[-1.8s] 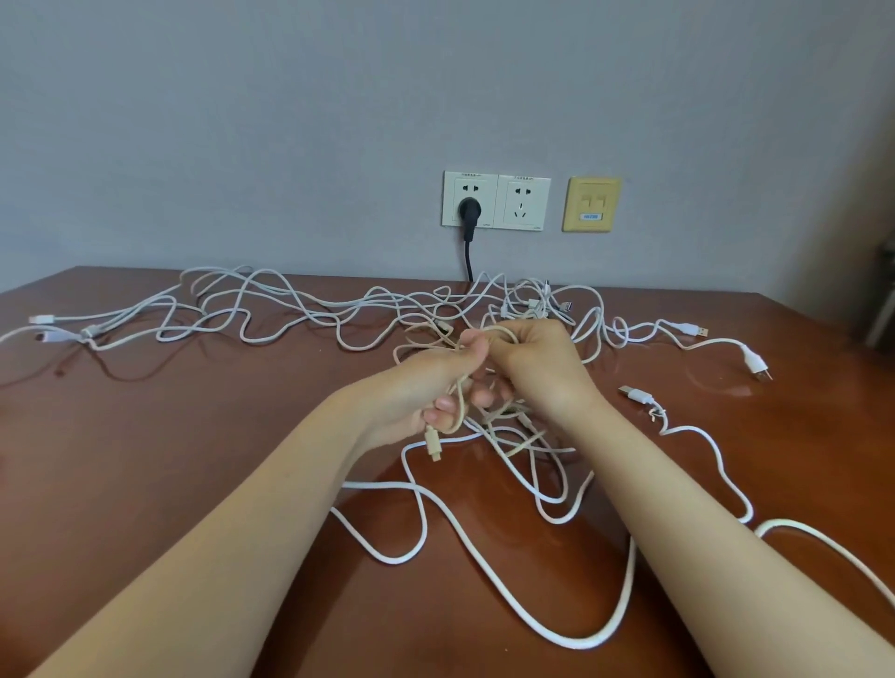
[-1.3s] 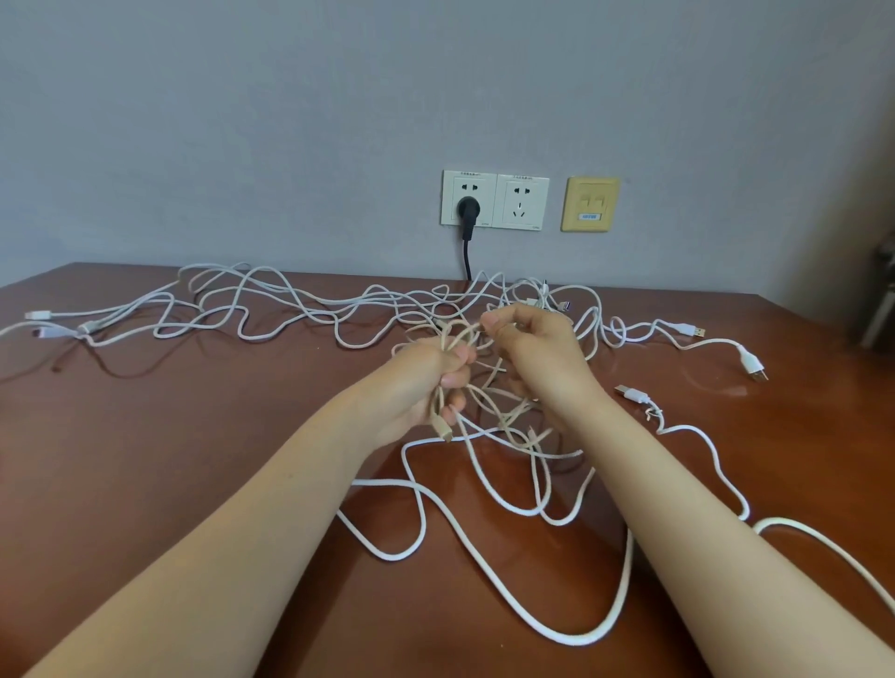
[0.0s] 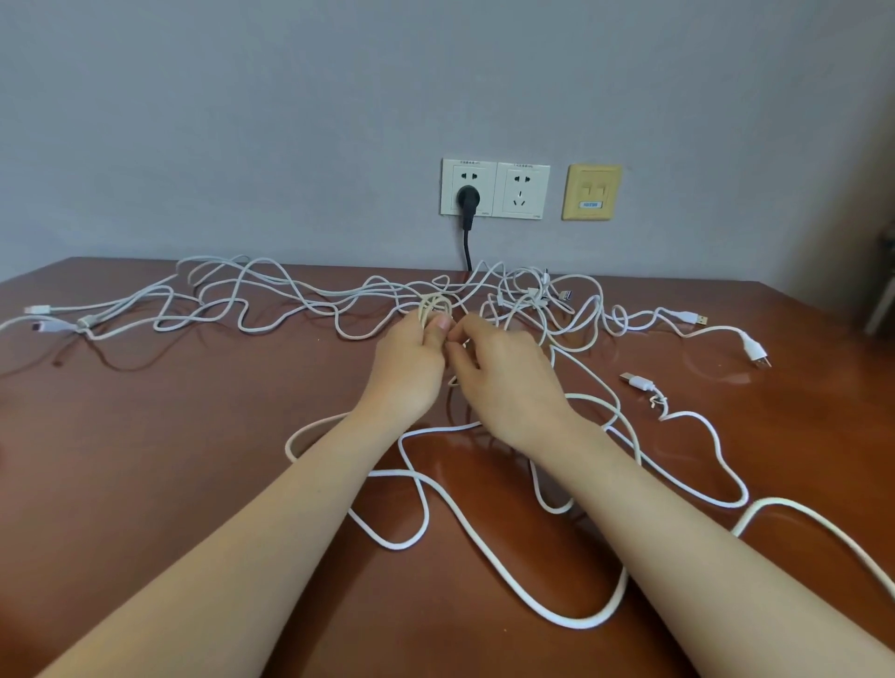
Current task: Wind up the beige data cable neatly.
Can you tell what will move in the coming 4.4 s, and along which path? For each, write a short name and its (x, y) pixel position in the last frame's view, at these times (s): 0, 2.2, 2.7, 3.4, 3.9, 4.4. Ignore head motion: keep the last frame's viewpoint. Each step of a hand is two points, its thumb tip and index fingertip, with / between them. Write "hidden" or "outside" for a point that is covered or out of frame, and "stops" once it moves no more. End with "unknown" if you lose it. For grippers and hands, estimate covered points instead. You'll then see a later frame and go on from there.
beige data cable: (436, 315) (434, 356) (445, 379) (453, 334) (433, 317) (434, 298)
right hand: (446, 329)/(447, 344) (441, 321)/(438, 340) (485, 349)/(476, 333) (473, 298)/(469, 329) (471, 301)/(466, 313) (448, 333)/(449, 349)

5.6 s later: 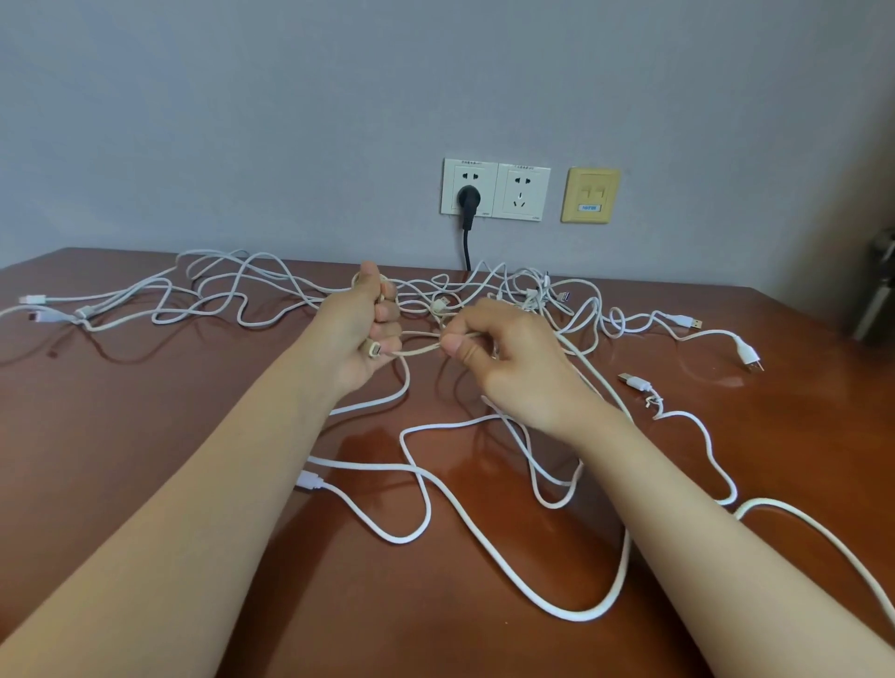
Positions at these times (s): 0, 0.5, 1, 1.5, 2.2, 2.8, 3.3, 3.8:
beige data cable: (408, 338) (434, 348) (457, 350) (426, 303) (415, 297) (393, 344) (434, 355) (472, 368)
right hand: (443, 338)/(437, 350) (426, 332)/(462, 330) (493, 290)/(503, 308) (476, 320)/(471, 336) (430, 354)/(447, 370) (417, 363)/(436, 388) (437, 343)/(433, 349) (487, 295)/(486, 308)

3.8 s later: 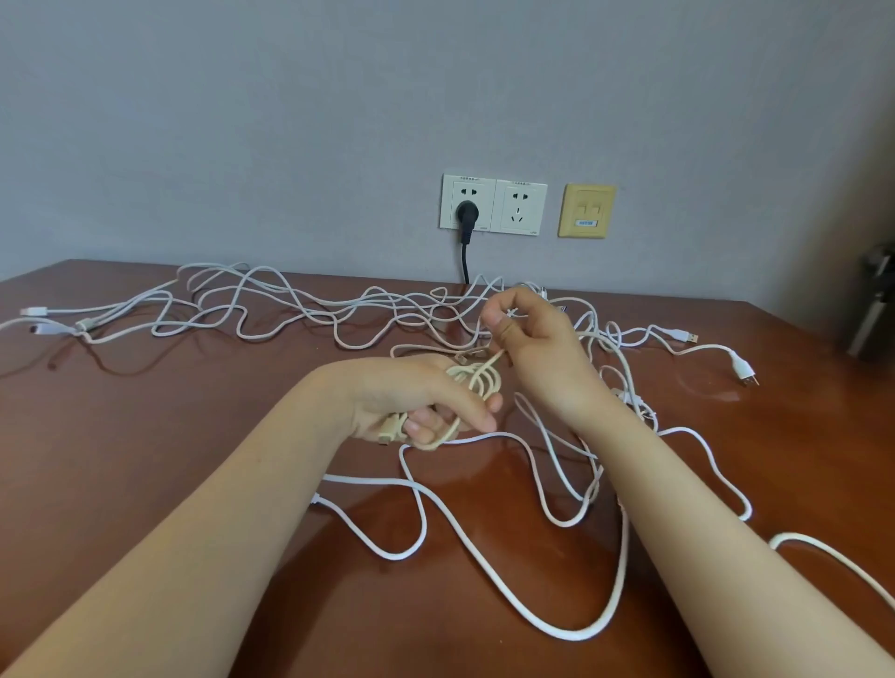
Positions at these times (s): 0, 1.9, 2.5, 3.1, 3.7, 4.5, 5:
beige data cable: (468, 383) (433, 375) (431, 377) (427, 356) (379, 336) (446, 339) (459, 350)
left hand: (484, 420)/(493, 412) (467, 351)/(442, 383) (422, 278)/(441, 358) (461, 330)/(462, 347) (394, 289)/(404, 323) (465, 353)/(450, 367) (477, 394)/(470, 381)
right hand: (484, 311)/(483, 323) (445, 358)/(442, 358) (435, 357)/(430, 347) (479, 314)/(483, 337) (533, 322)/(514, 323) (453, 337)/(438, 320) (451, 344)/(453, 348)

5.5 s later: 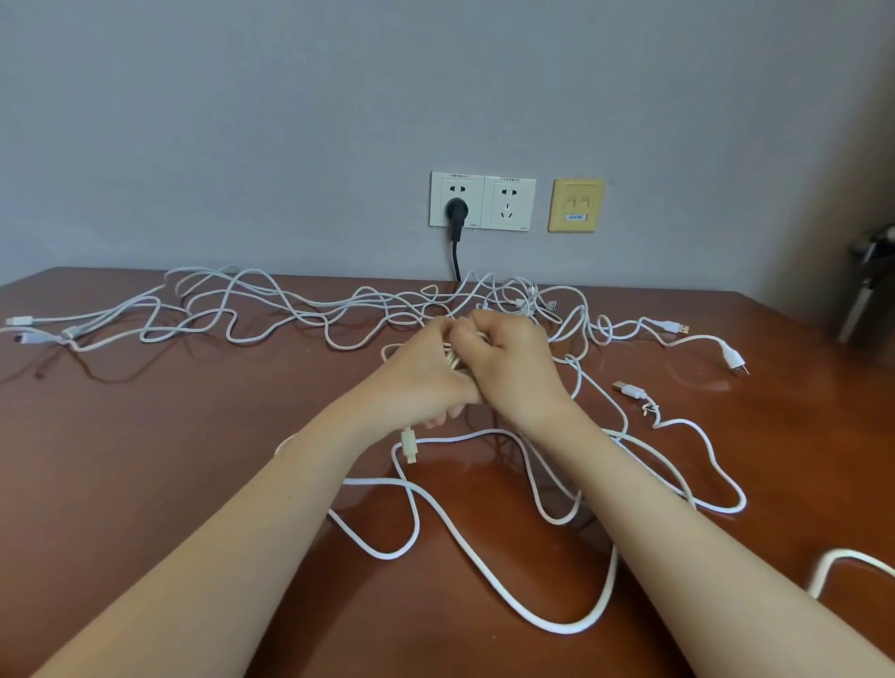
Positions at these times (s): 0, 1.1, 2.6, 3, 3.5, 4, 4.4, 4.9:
beige data cable: (453, 352) (466, 342) (445, 304) (436, 334) (457, 377) (503, 307) (439, 303) (479, 357)
left hand: (477, 392)/(477, 351) (450, 345)/(453, 365) (411, 309)/(423, 323) (416, 326)/(417, 321) (436, 368)/(439, 366) (459, 317)/(458, 313) (413, 298)/(413, 286) (449, 352)/(456, 350)
right hand: (450, 322)/(469, 363) (462, 295)/(481, 331) (451, 329)/(462, 354) (429, 345)/(429, 355) (450, 356)/(453, 356) (470, 322)/(470, 326) (421, 340)/(432, 356) (459, 322)/(466, 327)

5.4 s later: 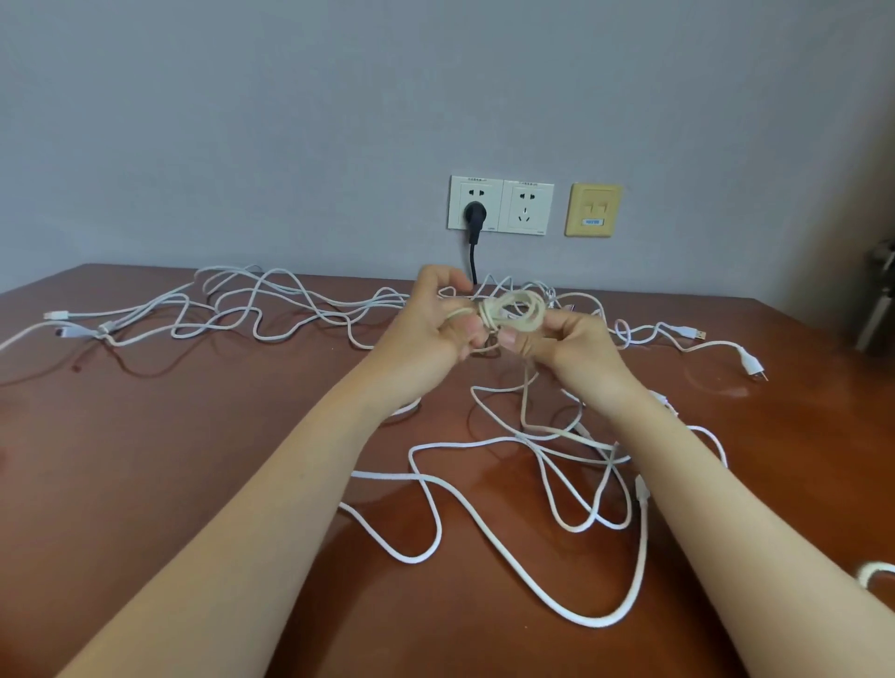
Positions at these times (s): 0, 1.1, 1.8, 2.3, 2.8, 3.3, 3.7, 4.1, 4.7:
beige data cable: (503, 312) (515, 325) (496, 353) (494, 345) (493, 348) (498, 337) (500, 331) (501, 328) (471, 288)
left hand: (466, 317)/(470, 296) (506, 307)/(531, 337) (502, 339)/(512, 322) (495, 341)/(507, 310) (502, 338)/(506, 302) (500, 329)/(512, 295) (503, 323)/(510, 289) (496, 325)/(502, 295) (466, 300)/(463, 281)
right hand: (498, 338)/(509, 339) (508, 297)/(521, 299) (506, 300)/(506, 310) (497, 313)/(504, 322) (489, 305)/(494, 318) (497, 299)/(484, 301) (500, 305)/(494, 293) (498, 311)/(501, 290) (481, 316)/(477, 316)

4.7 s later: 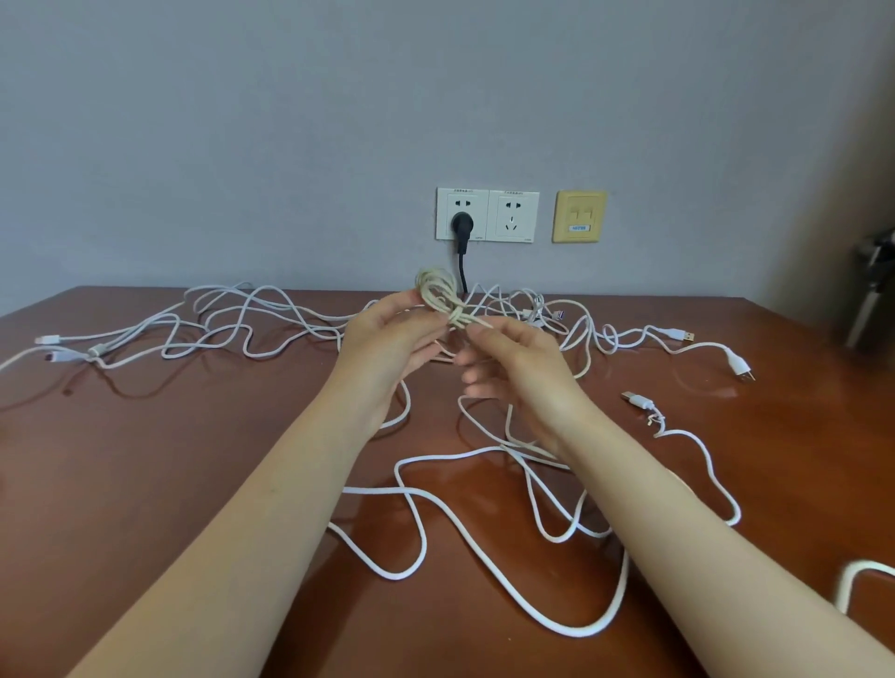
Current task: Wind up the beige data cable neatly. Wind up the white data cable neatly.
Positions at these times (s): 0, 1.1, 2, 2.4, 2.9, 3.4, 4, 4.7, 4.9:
beige data cable: (447, 302) (69, 387) outside outside outside outside outside hidden hidden
white data cable: (460, 456) (460, 456) (460, 456) (460, 456) (460, 456) (424, 450) (488, 410) (463, 357) (449, 375)
left hand: (448, 313)/(444, 294) (72, 416)/(78, 340) outside outside (107, 465)/(166, 431) (355, 471)/(397, 466) (441, 444)/(435, 454) (411, 325)/(430, 346) (401, 324)/(422, 331)
right hand: (464, 328)/(459, 328) (146, 404)/(126, 372) outside outside (236, 443)/(210, 448) (420, 471)/(403, 443) (518, 393)/(508, 359) (496, 358)/(491, 366) (473, 380)/(461, 385)

